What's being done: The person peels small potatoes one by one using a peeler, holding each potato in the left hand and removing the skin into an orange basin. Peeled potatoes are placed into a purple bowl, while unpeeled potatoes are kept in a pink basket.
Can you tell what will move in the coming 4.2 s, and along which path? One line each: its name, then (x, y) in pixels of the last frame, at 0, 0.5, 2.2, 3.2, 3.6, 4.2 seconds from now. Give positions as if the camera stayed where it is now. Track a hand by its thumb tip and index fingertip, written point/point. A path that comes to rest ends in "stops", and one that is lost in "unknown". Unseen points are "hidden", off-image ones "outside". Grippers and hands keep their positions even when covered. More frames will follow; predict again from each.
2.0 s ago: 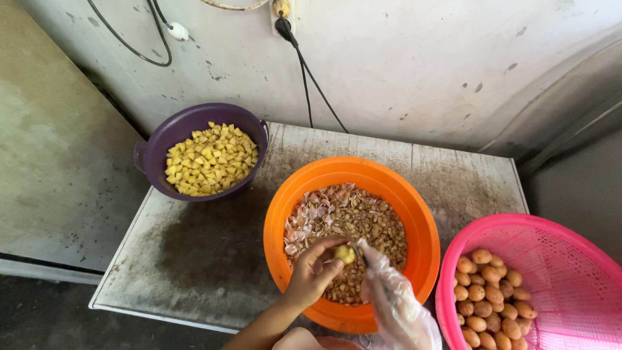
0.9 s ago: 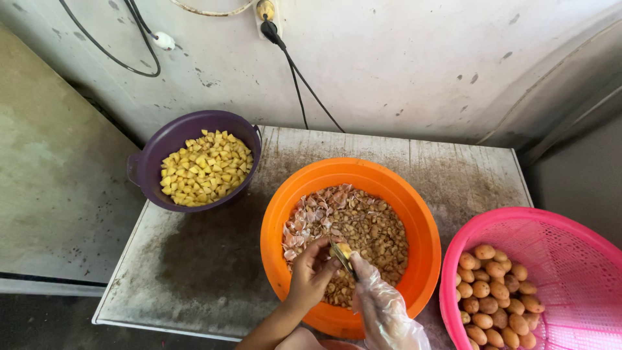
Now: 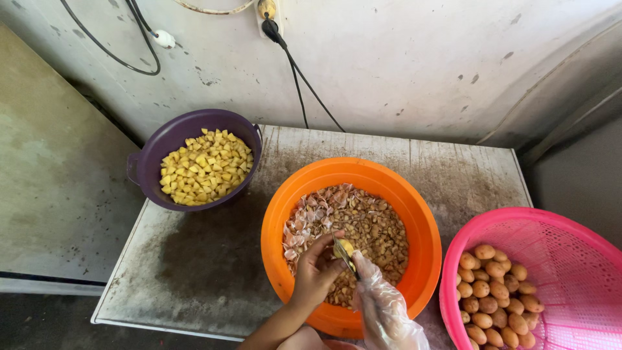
small paring knife: (346, 256) (360, 245) (356, 238) (365, 253) (378, 245) (350, 252)
small potato: (343, 249) (352, 255) (357, 262) (349, 253) (353, 252) (347, 244)
left hand: (347, 263)/(343, 235) (352, 266)/(353, 246) (356, 272)/(358, 260) (358, 265)/(348, 244) (351, 260)/(354, 235) (346, 254)/(345, 236)
right hand: (362, 290)/(360, 262) (373, 285)/(367, 258) (403, 275)/(391, 252) (375, 285)/(368, 259) (381, 273)/(376, 244) (364, 291)/(365, 262)

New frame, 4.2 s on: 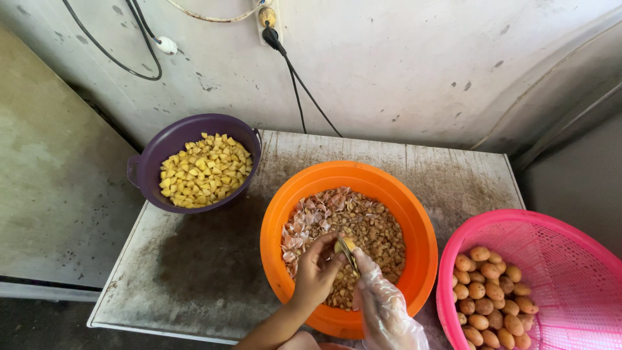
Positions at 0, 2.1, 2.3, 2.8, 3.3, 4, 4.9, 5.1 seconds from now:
small paring knife: (348, 254) (364, 239) (355, 250) (354, 256) (359, 239) (352, 256) stops
small potato: (345, 246) (354, 260) (345, 249) (347, 250) (355, 260) (351, 262) stops
left hand: (344, 256)/(342, 238) (354, 269)/(356, 253) (343, 257)/(344, 239) (340, 253)/(346, 239) (352, 265)/(359, 253) (346, 259)/(354, 249) (347, 263)/(353, 245) (347, 264)/(354, 251)
right hand: (362, 292)/(363, 263) (389, 277)/(379, 256) (370, 293)/(361, 273) (375, 296)/(374, 275) (367, 285)/(366, 256) (373, 295)/(373, 269) (368, 299)/(369, 271) (371, 294)/(370, 265)

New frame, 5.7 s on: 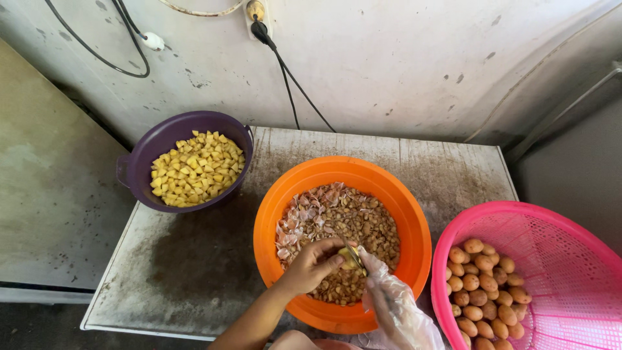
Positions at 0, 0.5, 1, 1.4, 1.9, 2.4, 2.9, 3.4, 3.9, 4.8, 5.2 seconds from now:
small paring knife: (354, 256) (348, 254) (345, 252) (351, 249) (354, 246) (353, 250) (357, 249) (346, 243) (347, 237) (365, 241) (350, 249)
small potato: (348, 258) (340, 248) (342, 249) (344, 255) (350, 260) (350, 259) (338, 237) (345, 241) (347, 247) (354, 252) (349, 247)
left hand: (344, 259)/(353, 247) (335, 251)/(347, 247) (334, 252)/(343, 252) (342, 253)/(349, 258) (350, 263)/(352, 263) (357, 273)/(351, 254) (333, 241)/(335, 230) (339, 244)/(343, 239) (346, 248)/(345, 246) (352, 256)/(357, 244) (349, 255)/(353, 235)
right hand: (370, 280)/(364, 256) (365, 287)/(363, 259) (362, 285)/(356, 262) (369, 280)/(362, 254) (365, 273)/(358, 248) (370, 278)/(366, 251) (367, 275)/(365, 252) (358, 284)/(359, 255) (398, 265)/(377, 248) (380, 272)/(375, 246) (367, 280)/(365, 252)

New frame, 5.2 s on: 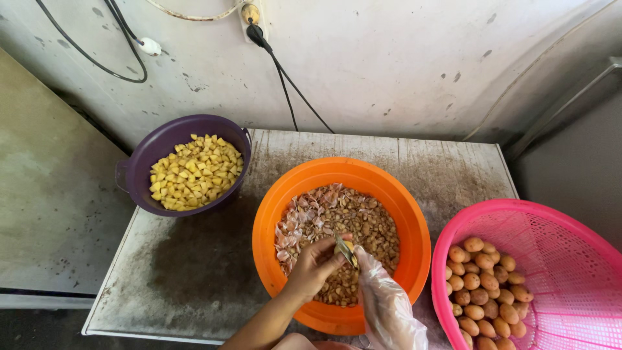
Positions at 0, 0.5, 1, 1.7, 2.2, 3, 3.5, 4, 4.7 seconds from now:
small paring knife: (346, 252) (350, 252) (362, 239) (345, 253) (344, 248) (352, 255) (361, 243) (343, 254) (345, 251)
small potato: (345, 250) (345, 250) (353, 267) (343, 246) (341, 250) (344, 253) (347, 252) (341, 246) (343, 244)
left hand: (345, 257)/(350, 237) (342, 260)/(344, 240) (351, 276)/(356, 257) (340, 251)/(343, 239) (340, 254)/(339, 248) (343, 261)/(344, 248) (342, 261)/(348, 245) (333, 247)/(342, 244) (339, 253)/(345, 230)
right hand: (363, 282)/(361, 255) (370, 284)/(366, 256) (383, 279)/(368, 256) (364, 285)/(361, 255) (362, 281)/(358, 255) (367, 290)/(361, 263) (375, 275)/(373, 250) (357, 292)/(354, 260) (360, 293)/(359, 262)

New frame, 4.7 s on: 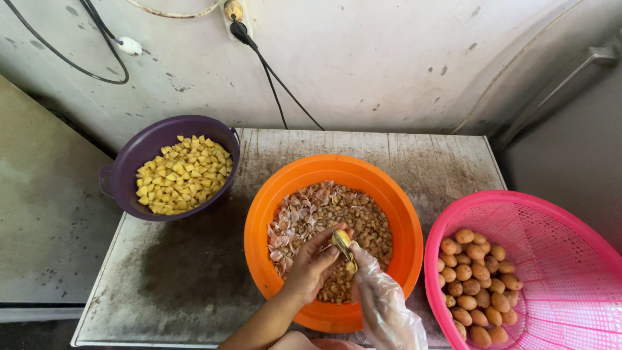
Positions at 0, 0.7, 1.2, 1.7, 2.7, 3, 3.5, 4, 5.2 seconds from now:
small paring knife: (342, 246) (348, 234) (347, 244) (341, 246) (342, 244) (342, 241) (361, 219) (350, 243) outside
small potato: (340, 239) (347, 246) (344, 241) (340, 238) (341, 237) (341, 238) (350, 248) (335, 246) (522, 325)
left hand: (337, 249)/(342, 226) (343, 255)/(346, 234) (344, 250)/(349, 230) (334, 249)/(331, 228) (336, 243)/(331, 234) (336, 245)/(331, 233) (347, 258)/(346, 238) (341, 256)/(340, 238) (505, 283)/(510, 275)
right hand: (358, 287)/(356, 256) (379, 265)/(366, 245) (357, 283)/(353, 257) (360, 284)/(363, 257) (355, 286)/(356, 258) (354, 280)/(353, 246) (373, 260)/(366, 233) (374, 269)/(359, 248) outside

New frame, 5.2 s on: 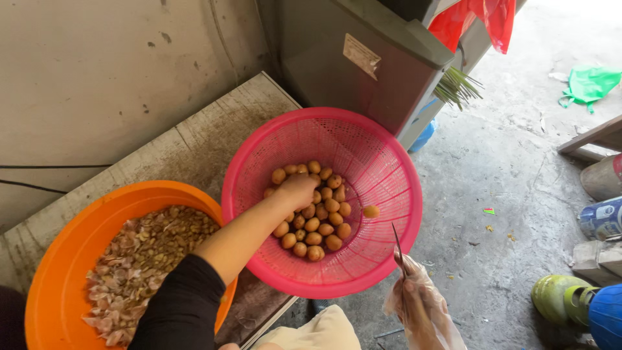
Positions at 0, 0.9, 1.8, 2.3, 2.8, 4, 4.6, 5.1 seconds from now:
small paring knife: (398, 246) (193, 274) (89, 302) (82, 281) (77, 306) (102, 286) (69, 300) (79, 306)
small potato: hidden (162, 270) (96, 296) (102, 301) (99, 296) (99, 298) (99, 300) (106, 290)
left hand: (314, 195)/(315, 185) (160, 281)/(160, 254) (97, 306)/(92, 287) (101, 309)/(102, 288) (102, 303)/(99, 285) (103, 308)/(99, 288) (104, 308)/(98, 290) (107, 301)/(102, 285)
right hand: (406, 277)/(398, 255) (208, 298)/(196, 276) (125, 319)/(102, 298) (132, 297)/(112, 279) (116, 328)/(93, 305) (132, 312)/(114, 288) (106, 323)/(89, 303) (117, 326)/(93, 306)

